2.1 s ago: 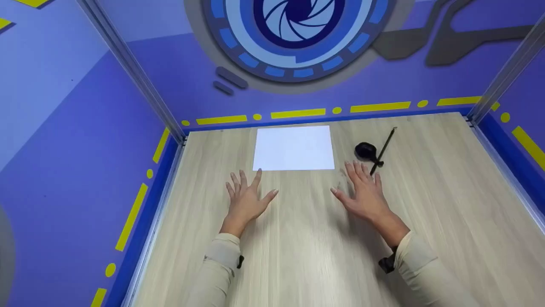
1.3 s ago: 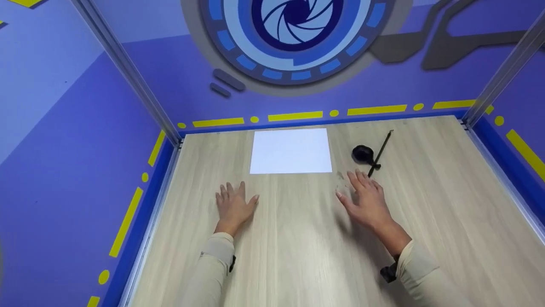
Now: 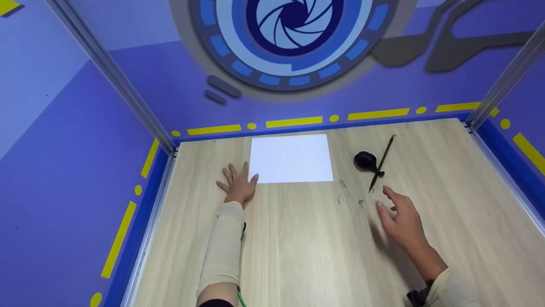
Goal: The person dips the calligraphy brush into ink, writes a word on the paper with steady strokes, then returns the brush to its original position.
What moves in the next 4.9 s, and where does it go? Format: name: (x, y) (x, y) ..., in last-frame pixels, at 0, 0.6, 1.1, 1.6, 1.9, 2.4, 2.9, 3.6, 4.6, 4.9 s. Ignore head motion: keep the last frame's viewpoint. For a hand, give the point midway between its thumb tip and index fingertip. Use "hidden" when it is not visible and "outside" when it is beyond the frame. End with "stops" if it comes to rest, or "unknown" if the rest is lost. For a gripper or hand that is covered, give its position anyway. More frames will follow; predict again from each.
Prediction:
white sheet of paper: (291, 159) (293, 169) (297, 180) stops
left hand: (255, 171) (257, 183) (259, 194) stops
right hand: (383, 198) (386, 193) (392, 189) (388, 190) (389, 183) (396, 171) (391, 167) (385, 167) stops

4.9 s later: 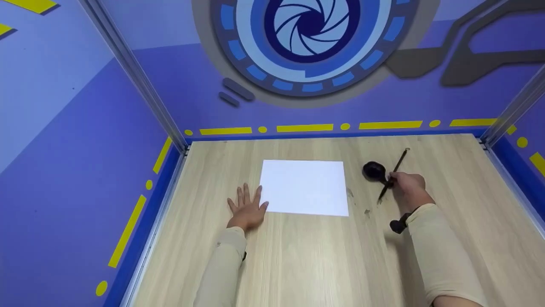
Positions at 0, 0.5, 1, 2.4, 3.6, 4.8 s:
dark calligraphy brush: (393, 175) (410, 171) (422, 157) (427, 157) (415, 167) (412, 167)
right hand: (392, 179) (409, 174) (416, 165) (408, 164) (400, 172) (398, 171)

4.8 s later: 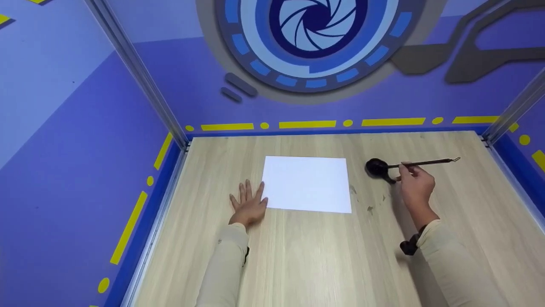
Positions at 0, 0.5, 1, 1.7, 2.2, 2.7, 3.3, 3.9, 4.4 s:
dark calligraphy brush: (416, 164) (417, 164) (423, 159) (434, 162) (435, 163) (437, 162) (404, 154) (321, 162) (306, 161)
right hand: (402, 168) (402, 169) (408, 163) (418, 165) (418, 167) (420, 165) (387, 159) (312, 166) (296, 167)

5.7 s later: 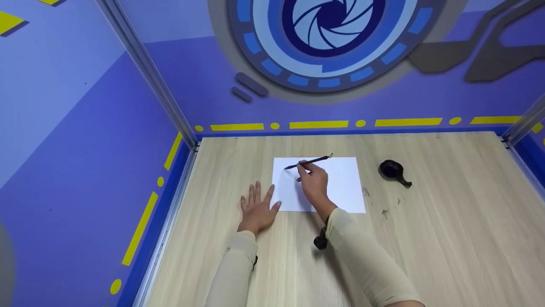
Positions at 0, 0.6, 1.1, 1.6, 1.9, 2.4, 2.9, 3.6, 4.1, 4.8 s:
dark calligraphy brush: (307, 163) (306, 162) (306, 162) (313, 159) (322, 157) (328, 159) (329, 159) (329, 161) (324, 162) (322, 164)
right hand: (301, 168) (300, 170) (301, 174) (307, 171) (314, 169) (318, 169) (320, 169) (318, 170) (315, 169) (313, 170)

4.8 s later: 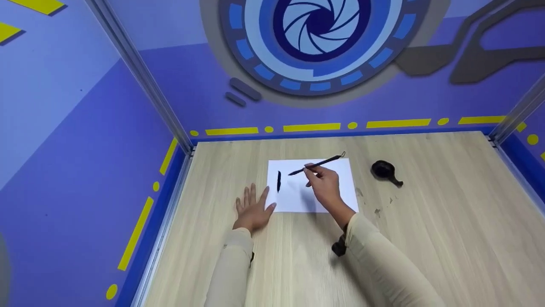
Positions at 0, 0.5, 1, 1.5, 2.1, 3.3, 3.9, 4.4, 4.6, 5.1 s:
dark calligraphy brush: (315, 165) (316, 161) (310, 163) (302, 165) (295, 168) (300, 160) (307, 161) stops
right hand: (306, 172) (307, 169) (302, 170) (294, 170) (291, 173) (296, 173) stops

